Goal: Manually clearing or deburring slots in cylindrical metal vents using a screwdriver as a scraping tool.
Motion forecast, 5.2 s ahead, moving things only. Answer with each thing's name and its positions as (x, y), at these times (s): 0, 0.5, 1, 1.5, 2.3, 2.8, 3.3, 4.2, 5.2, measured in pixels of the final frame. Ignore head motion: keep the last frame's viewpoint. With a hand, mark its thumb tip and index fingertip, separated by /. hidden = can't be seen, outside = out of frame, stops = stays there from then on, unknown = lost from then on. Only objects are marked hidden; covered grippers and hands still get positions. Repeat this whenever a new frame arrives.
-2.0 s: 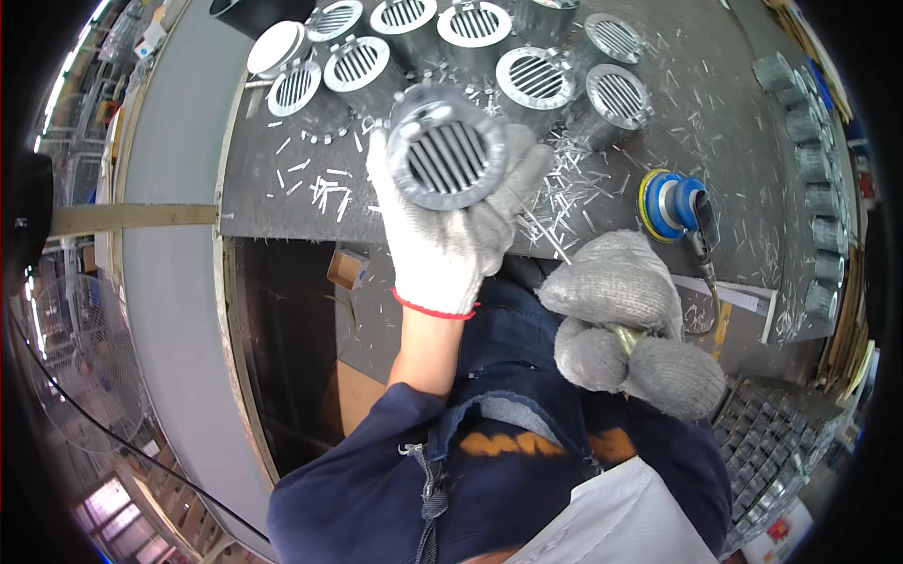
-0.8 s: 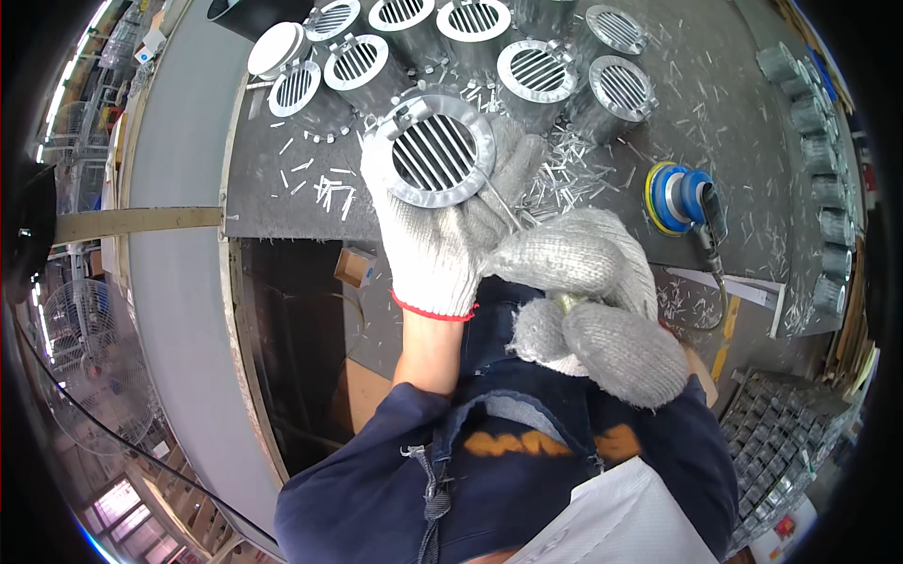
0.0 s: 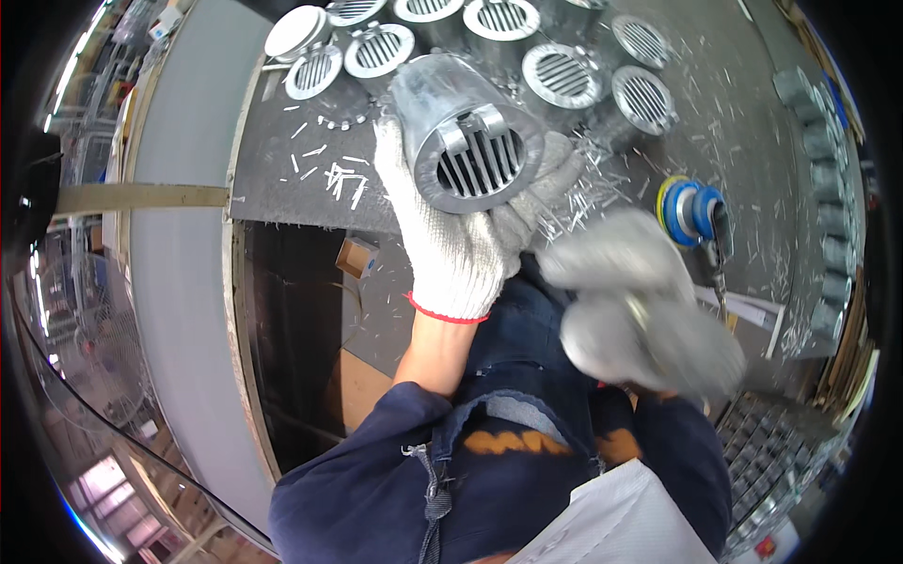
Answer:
slotted cylindrical metal vent: (463, 134) (468, 126) (475, 145) (466, 123) (481, 125) (456, 127) (466, 126) (472, 110) (483, 136)
screwdriver with yellowish handle: (602, 317) (630, 333) (617, 328) (666, 315) (711, 253) (687, 274) (660, 215) (704, 150) (591, 173)
left hand: (361, 145)/(467, 98) (381, 139)/(507, 100) (392, 144)/(498, 115) (371, 150)/(495, 98) (397, 151)/(467, 108) (390, 145)/(452, 108) (389, 155)/(489, 112) (378, 102)/(515, 74) (424, 118)/(464, 84)
right hand: (560, 315)/(558, 268) (619, 386)/(629, 270) (624, 369)/(556, 309) (667, 390)/(718, 247) (648, 198)/(659, 155) (721, 314)/(751, 255) (586, 213)/(635, 156) (693, 139)/(697, 84) (536, 172)/(519, 116)

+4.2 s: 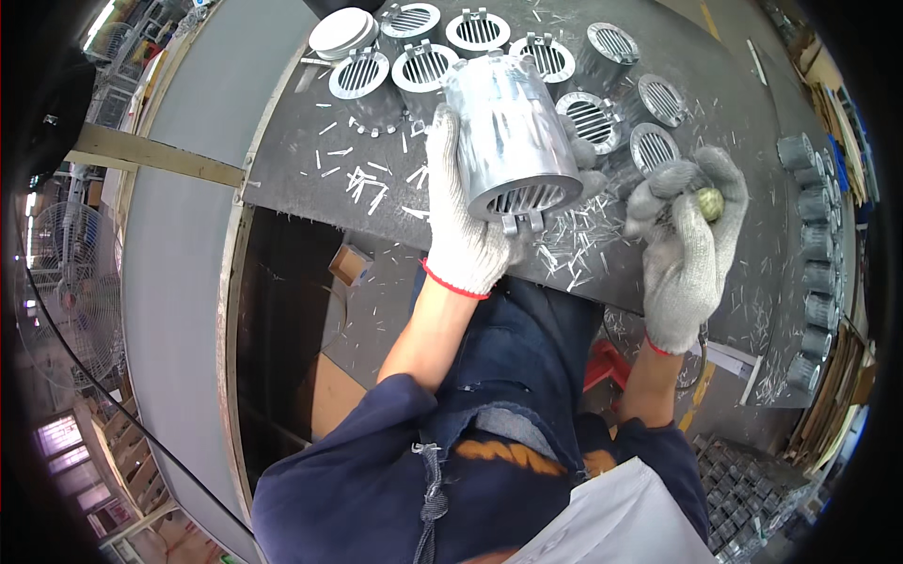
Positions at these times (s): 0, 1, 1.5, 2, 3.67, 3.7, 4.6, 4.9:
slotted cylindrical metal vent: (511, 141) (514, 166) (523, 180) (513, 166) (444, 124) (449, 130) (522, 54) (542, 16)
screwdriver with yellowish handle: (704, 204) (615, 212) (725, 243) (675, 229) (685, 241) (694, 248) (592, 86) hidden
left hand: (428, 117)/(552, 116) (468, 140)/(503, 116) (457, 140)/(522, 147) (432, 155)/(494, 147) (368, 100)/(439, 76) (374, 107)/(447, 81) (507, 138)/(519, 118) (539, 246)/(530, 224)
right hand: (696, 194)/(706, 147) (567, 205)/(566, 156) (692, 230)/(755, 198) (657, 241)/(729, 197) (716, 259)/(730, 203) (717, 261)/(735, 207) (523, 90)/(581, 29) (526, 28)/(536, 11)

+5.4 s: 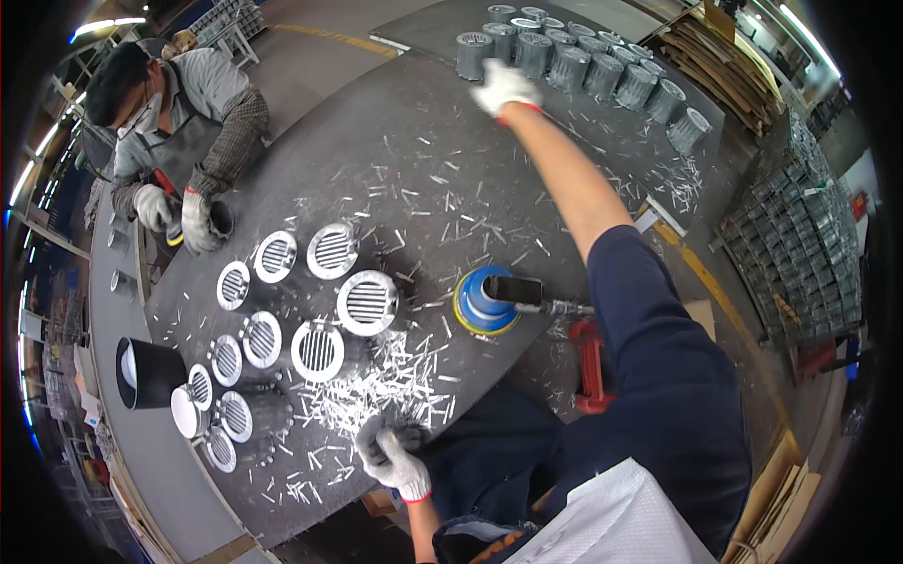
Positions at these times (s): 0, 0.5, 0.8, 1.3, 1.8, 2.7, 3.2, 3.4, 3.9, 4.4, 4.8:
screwdriver with yellowish handle: hidden hidden hidden hidden hidden hidden (443, 409) (453, 375) (399, 375) (417, 388) (406, 380)
slotted cylindrical metal vent: hidden (562, 72) (561, 76) (569, 87) (545, 179) (438, 358) (311, 436) (324, 426) (315, 452) (323, 437) (331, 431)
left hand: (378, 430)/(373, 419) (368, 426)/(363, 422) (368, 428)/(362, 421) (369, 421)/(362, 413) (364, 411)/(360, 404) (351, 399)/(384, 326) (287, 486)/(292, 408) (293, 469)/(311, 387) (283, 487)/(323, 404) (290, 467)/(323, 389) (293, 457)/(337, 383)
right hand: (481, 89)/(491, 71) (559, 80)/(575, 59) (562, 70)/(573, 60) (568, 91)/(572, 78) (530, 186)/(537, 141) (440, 411)/(461, 302) (408, 444)/(416, 417) (429, 400)/(439, 377) (394, 396)/(401, 370) (412, 406)/(413, 383) (407, 397)/(405, 372)

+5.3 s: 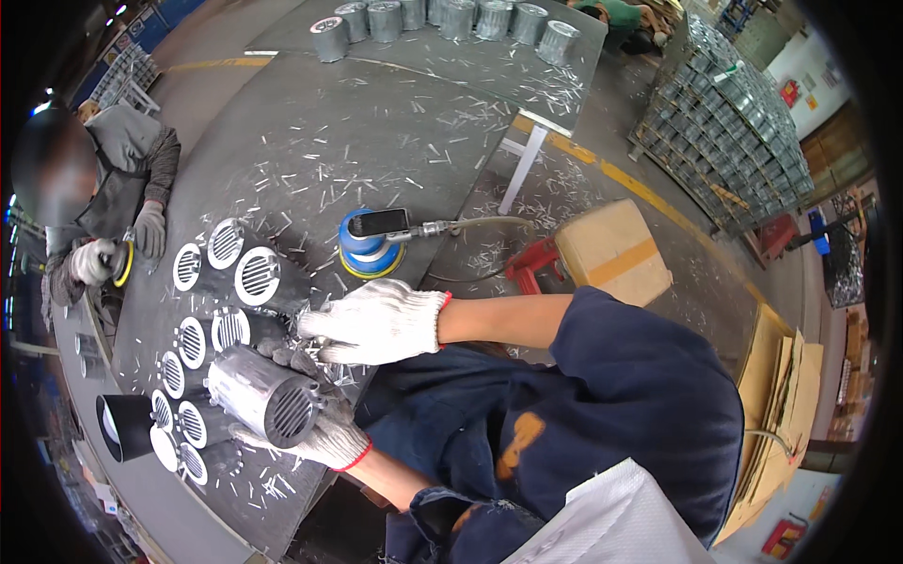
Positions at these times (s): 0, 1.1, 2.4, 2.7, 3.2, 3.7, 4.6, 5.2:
screwdriver with yellowish handle: (310, 336) (326, 281) (276, 375) (305, 321) (321, 300) (281, 375) (278, 386) (319, 383)
slotted cylindrical metal vent: (264, 396) (275, 382) (265, 400) (256, 402) (263, 400) (288, 390) (238, 438) (241, 428)
left hand: (242, 433)/(257, 359) (254, 425)/(253, 366) (239, 430)/(247, 386) (234, 437)/(240, 391) (236, 434)/(236, 395) (334, 427)/(285, 418) (235, 477)/(215, 448) (271, 414)/(227, 410)
right hand: (331, 359)/(315, 332) (336, 264)/(294, 232) (258, 356)/(242, 355) (302, 316)/(279, 282) (322, 283)/(297, 251) (315, 412)/(264, 372) (265, 422)/(263, 391) (315, 405)/(300, 377)

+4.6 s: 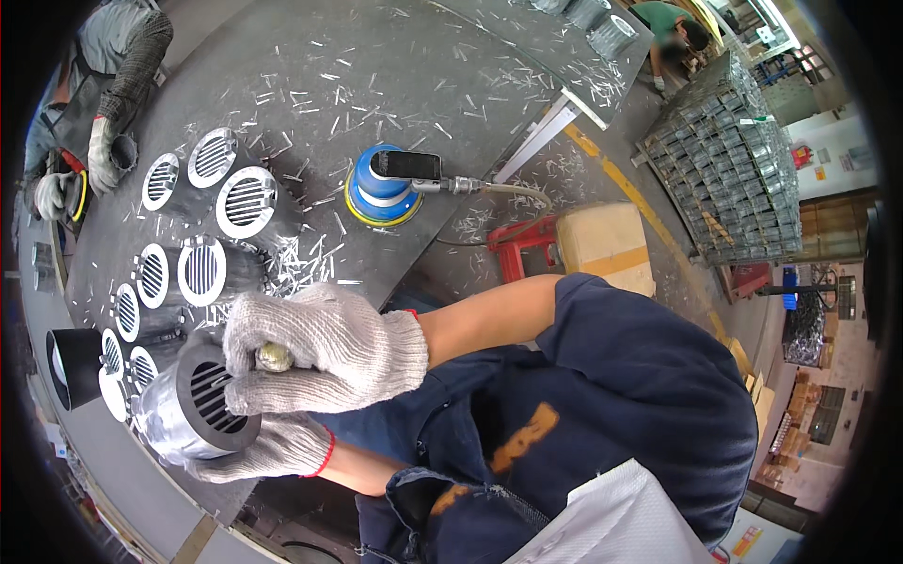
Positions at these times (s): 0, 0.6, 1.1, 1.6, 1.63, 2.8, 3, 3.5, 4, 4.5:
screwdriver with yellowish handle: (271, 358) (341, 367) (374, 261) (380, 218) (378, 219) (307, 349) (280, 233) (279, 257) (265, 269) (335, 230)
slotted cylindrical metal vent: (200, 403) (208, 393) (243, 349) (252, 356) (252, 355) (233, 353) (230, 358) (236, 359) (242, 360) (227, 357)
left hand: (199, 456)/(172, 412) (249, 384)/(190, 370) (224, 398)/(217, 350) (222, 398)/(224, 350) (222, 397)/(225, 349) (217, 433)/(198, 342) (200, 416)/(203, 336) (209, 396)/(206, 349) (231, 390)/(215, 350) (208, 411)/(209, 325)
right hand: (251, 406)/(250, 363) (326, 392)/(307, 351) (369, 257)/(368, 208) (388, 196)/(368, 152) (392, 197)/(363, 158) (240, 323)/(258, 309) (243, 252)/(228, 195) (232, 223)/(220, 148) (238, 264)/(213, 152) (313, 210)/(291, 86)

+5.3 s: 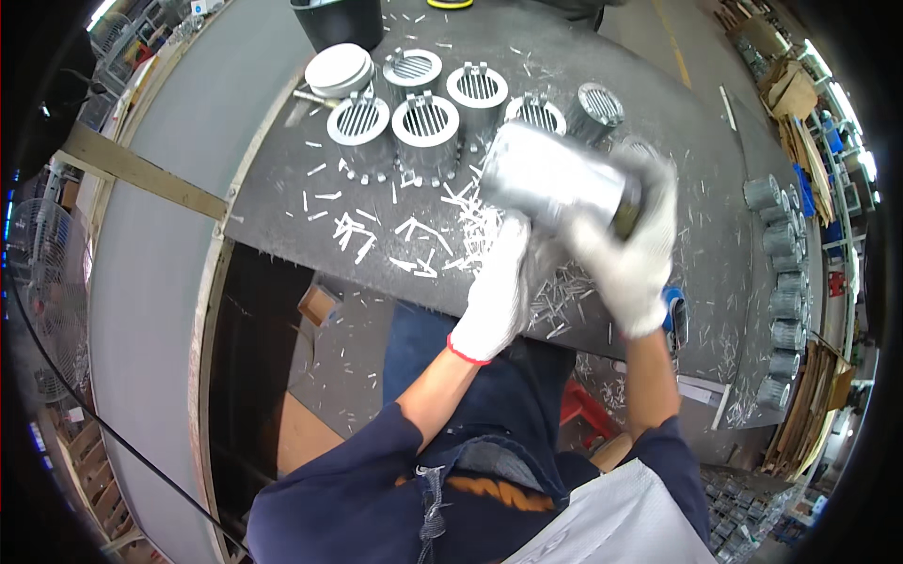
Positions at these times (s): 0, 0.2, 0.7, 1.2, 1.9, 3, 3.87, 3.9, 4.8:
screwdriver with yellowish handle: (631, 202) (584, 54) (630, 106) (679, 182) hidden hidden hidden hidden hidden
slotted cylindrical metal vent: (560, 180) (534, 121) (478, 138) (544, 79) (551, 84) stops
slotted cylindrical metal vent: hidden hidden hidden hidden (788, 306) (777, 307) (750, 326) (752, 326) (784, 249)
left hand: (512, 219)/(539, 202) (535, 162)/(570, 155) (507, 169)/(464, 156) (551, 133)/(481, 60) (541, 78)/(537, 30) (306, 236)/(282, 230) (281, 232)/(266, 227) (280, 233)/(265, 226) (561, 247)/(559, 218)
right hand: (563, 211)/(620, 151) (536, 53)/(557, 47) (472, 92)/(491, 86) (644, 155)/(644, 131) (771, 310)/(792, 313) (771, 303)/(777, 300) (765, 305)/(781, 319) (764, 307)/(781, 323) (795, 280)/(810, 280)

